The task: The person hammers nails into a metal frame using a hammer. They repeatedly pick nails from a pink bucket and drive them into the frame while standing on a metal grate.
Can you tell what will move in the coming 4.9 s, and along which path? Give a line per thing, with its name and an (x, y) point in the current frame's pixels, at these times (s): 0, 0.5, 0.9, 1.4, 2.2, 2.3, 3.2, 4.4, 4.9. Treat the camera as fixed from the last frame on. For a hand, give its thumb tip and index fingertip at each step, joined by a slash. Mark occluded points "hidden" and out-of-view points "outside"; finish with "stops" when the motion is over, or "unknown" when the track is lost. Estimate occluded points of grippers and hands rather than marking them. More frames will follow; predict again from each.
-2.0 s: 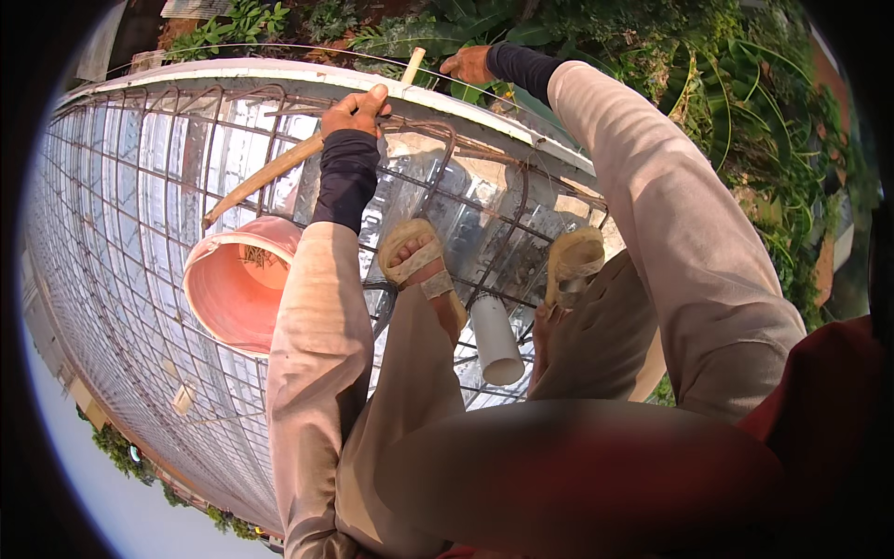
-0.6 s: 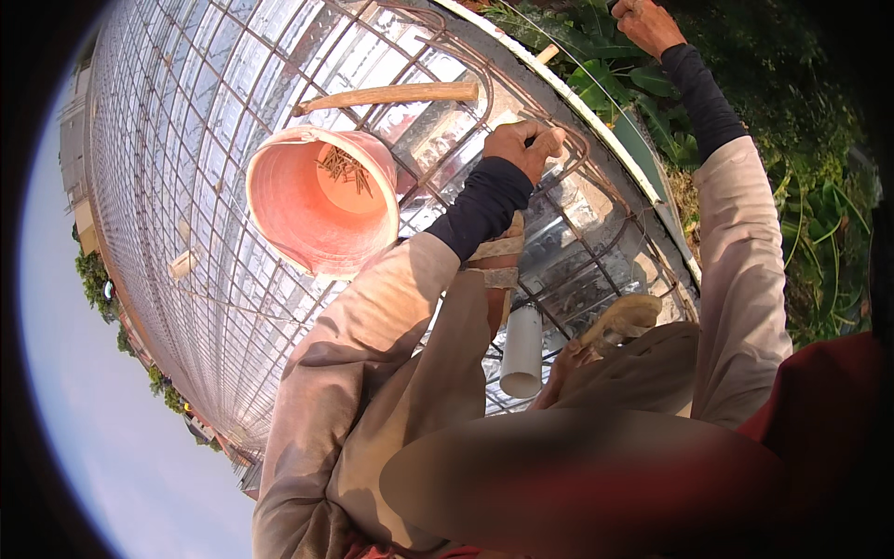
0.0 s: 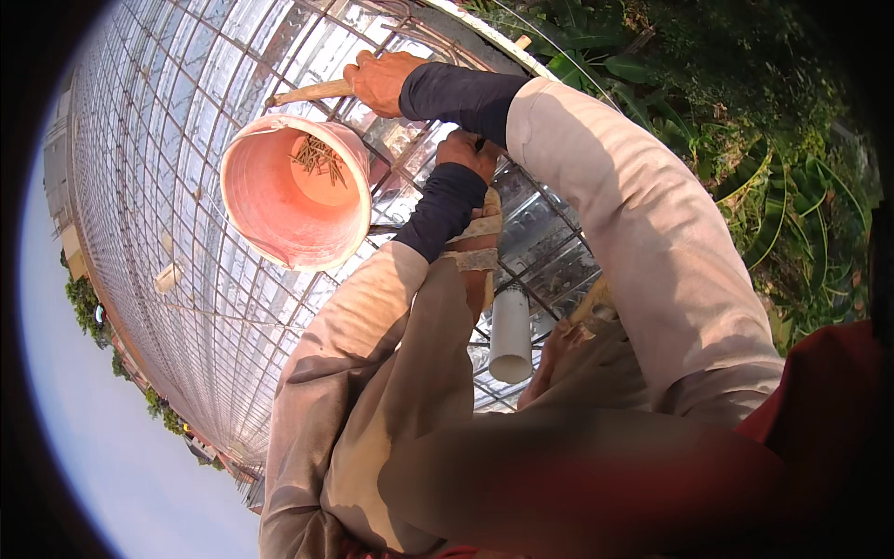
wooden-handled hammer: (342, 88) outside (617, 71) (599, 86) (593, 93) (599, 85) (605, 87) (432, 142) (453, 136)
left hand: (497, 146)/(485, 144) (504, 101)/(494, 63) (525, 94)/(534, 55) (525, 94)/(529, 62) (523, 93)/(526, 63) (522, 94)/(524, 63) (516, 93)/(520, 63) (505, 178)/(502, 164) (477, 111)/(475, 120)
right hand: (366, 94)/(359, 76) (505, 27)/outside (638, 98)/(638, 71) (616, 115)/(617, 91) (609, 121)/(612, 99) (612, 115)/(616, 94) (620, 119)/(624, 93) (470, 176)/(470, 146) (481, 175)/(489, 157)

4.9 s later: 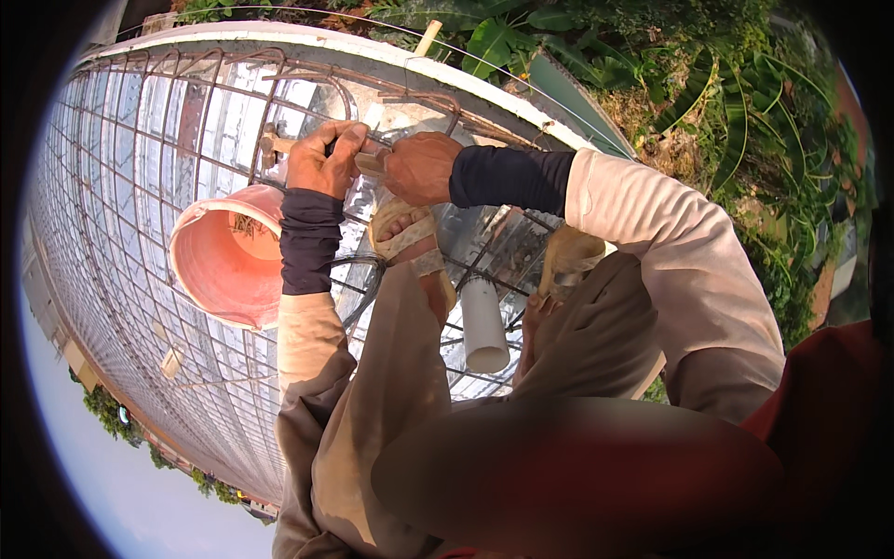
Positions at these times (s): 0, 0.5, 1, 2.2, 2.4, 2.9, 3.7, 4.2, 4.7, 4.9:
left hand: (363, 132)/(368, 139) (402, 109)/(399, 79) (391, 64)/(387, 72) (389, 57)/(394, 80) (400, 58)/(399, 79) (396, 63)/(394, 82) (395, 63)/(391, 84) (395, 65)/(386, 88) (381, 72)/(381, 92) (398, 62)/(400, 78)
right hand: (396, 187)/(399, 165) (460, 28)/(443, 20) (447, 53)/(433, 48) (434, 49)/(438, 51) (439, 44)/(443, 50) (438, 61)/(436, 58) (439, 59)/(440, 66) (438, 60)/(436, 64) (428, 65)/(432, 71) (461, 52)/(473, 55)

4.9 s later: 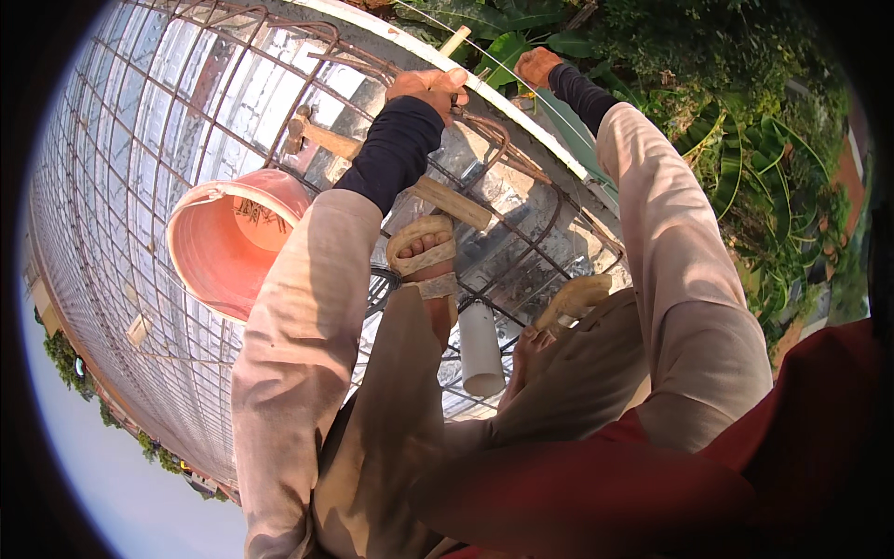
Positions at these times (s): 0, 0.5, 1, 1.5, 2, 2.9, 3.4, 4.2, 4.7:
left hand: (466, 75)/(462, 92) (459, 121)/(449, 105) (456, 105)/(456, 92) (456, 80)/(446, 81) (460, 69)/(455, 74) (360, 287)/(366, 291) (299, 365)/(303, 363) (290, 375)/(297, 370) (308, 410)/(312, 401)
right hand: (509, 71)/(519, 77) (564, 37)/(557, 45) (505, 339)/(498, 313) (523, 333)/(519, 304) (511, 358)/(500, 326) (613, 372)/(620, 343) (682, 486)/(711, 458) (705, 465)/(701, 459) (700, 465)/(700, 458)

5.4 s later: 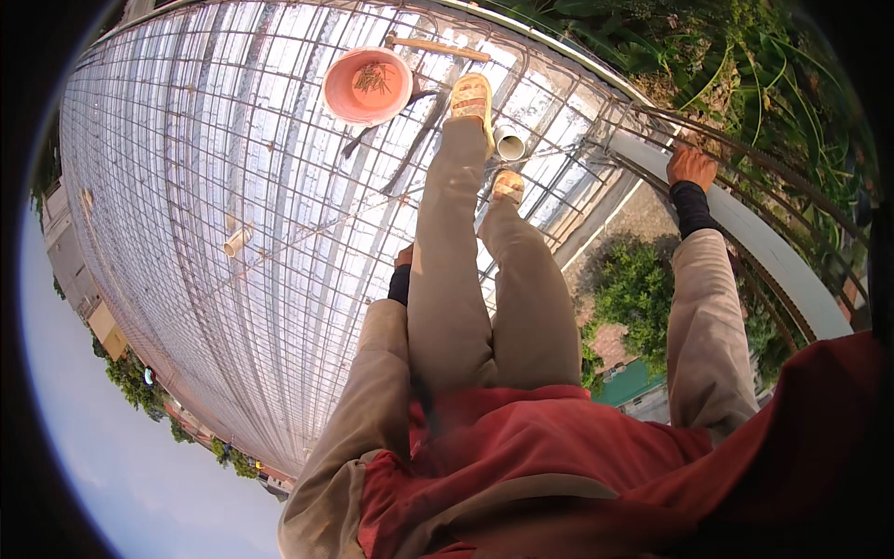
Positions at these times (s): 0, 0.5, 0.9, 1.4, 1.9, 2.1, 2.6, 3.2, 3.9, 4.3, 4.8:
wooden-handled hammer: (439, 48) (439, 48) (439, 48) (439, 48) (439, 48) (439, 48) (439, 48) (439, 48) (414, 60) (407, 92) (331, 46)
pink plastic bucket of nails: (367, 87) (367, 87) (367, 87) (367, 87) (367, 87) (367, 87) (379, 84) (277, 84) (224, 169) (179, 127) (176, 74)
bent bundle of dark tie wire: (430, 105) (430, 105) (430, 105) (418, 122) (253, 198) (239, 175) (326, 74) (194, 88) (163, 170) (130, 142) (132, 91)
left hand: (419, 244)/(419, 238) (405, 267)/(404, 266) (431, 159)/(420, 144) (431, 164)/(423, 161) (284, 231)/(298, 241) (280, 190)/(288, 189) (334, 107)/(332, 109) (227, 137)/(230, 139) (193, 205)/(196, 207) (155, 168)/(157, 170) (147, 114)/(148, 118)
right hand: (681, 148)/(685, 158) (694, 152)/(697, 159) (706, 164)/(711, 158) (707, 161)/(713, 157) (710, 157)/(720, 160) (704, 164)/(720, 165) (707, 183)/(717, 190) (520, 93)/(513, 72) (444, 81)/(451, 71) (425, 119)/(439, 116) (342, 69)/(357, 65)

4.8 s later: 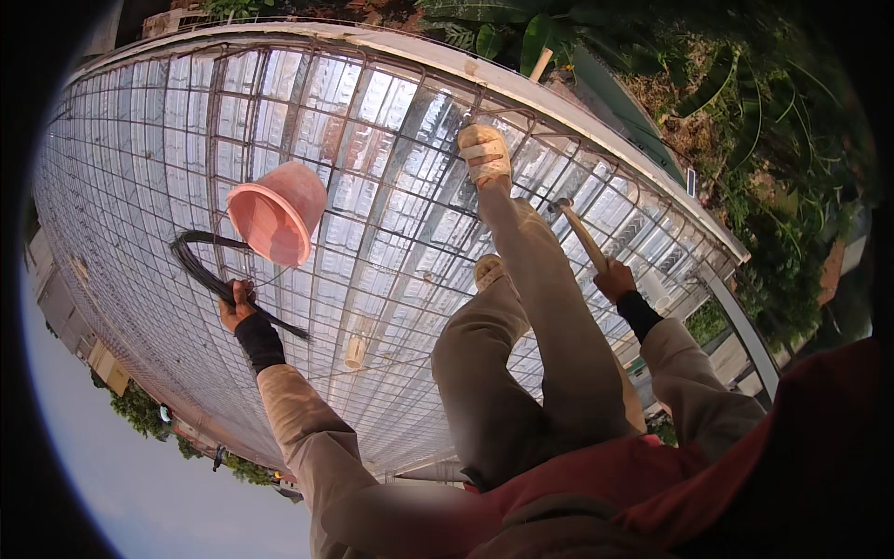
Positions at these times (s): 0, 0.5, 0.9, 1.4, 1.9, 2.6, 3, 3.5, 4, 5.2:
wooden-handled hammer: (587, 243) (504, 149) (424, 136) (414, 131) (423, 115) (464, 21) (457, 38) (462, 22) (479, 10) (458, 37)
pink plastic bucket of nails: (278, 212) (294, 185) (298, 186) (290, 199) (281, 214) (259, 185) stops
bent bundle of dark tie wire: (198, 263) (252, 213) (207, 266) (215, 260) hidden hidden hidden hidden hidden hidden
left hand: (238, 283)/(237, 283) (282, 231)/(278, 227) (247, 288)/(243, 289) (251, 280)/(254, 281) (265, 254)/(267, 258) (380, 55)/(388, 36) (378, 49)/(387, 43) stops
right hand: (599, 276)/(606, 268) (537, 188)/(548, 174) (459, 153)/(457, 138) (447, 145)/(442, 135) (466, 131)/(458, 116) (459, 31)/(465, 22) (448, 43)/(460, 48) (455, 32)/(463, 26) (456, 2)/(459, 7) (449, 32)/(458, 38)

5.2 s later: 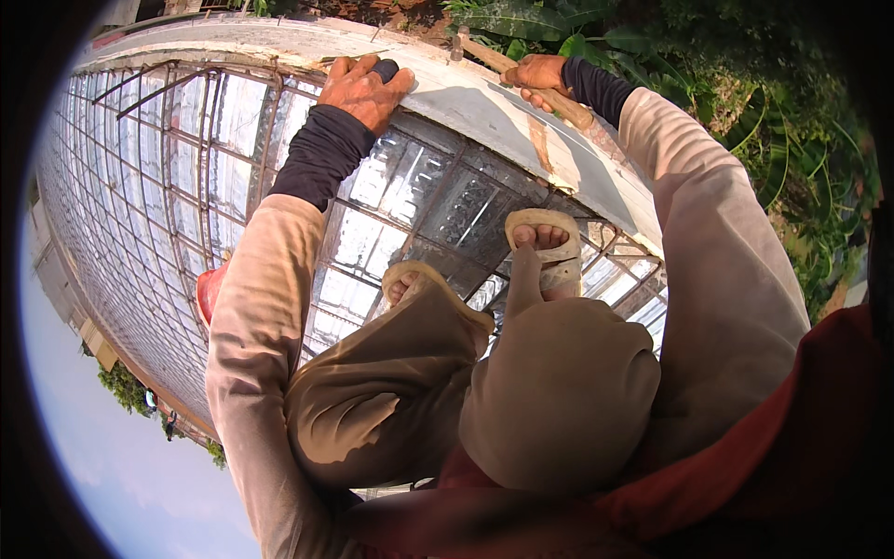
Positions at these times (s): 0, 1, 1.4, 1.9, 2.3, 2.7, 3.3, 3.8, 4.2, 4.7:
wooden-handled hammer: (518, 74) (460, 9) outside (467, 5) (446, 36) (457, 36) outside (443, 21) outside (357, 197)
pink plastic bucket of nails: (212, 292) (212, 292) (212, 292) (212, 292) (212, 292) (212, 292) (212, 292) (212, 292) (212, 292) (254, 295)
left hand: (382, 87)/(402, 75) (345, 83)/(343, 52) (336, 71)/(340, 58) (331, 73)/(344, 56) (328, 72)/(343, 56) (333, 70)/(351, 49) (329, 69)/(348, 49) (338, 66)/(351, 50) (236, 125)/(230, 102) (245, 311)/(229, 319)
right hand: (505, 63)/(516, 75) (448, 18)/(452, 25) outside/(439, 6) (453, 5)/(455, 18) (437, 29)/(445, 43) (446, 19)/(453, 35) (449, 3)/(450, 17) (432, 23)/(442, 35) outside (414, 219)/(393, 182)

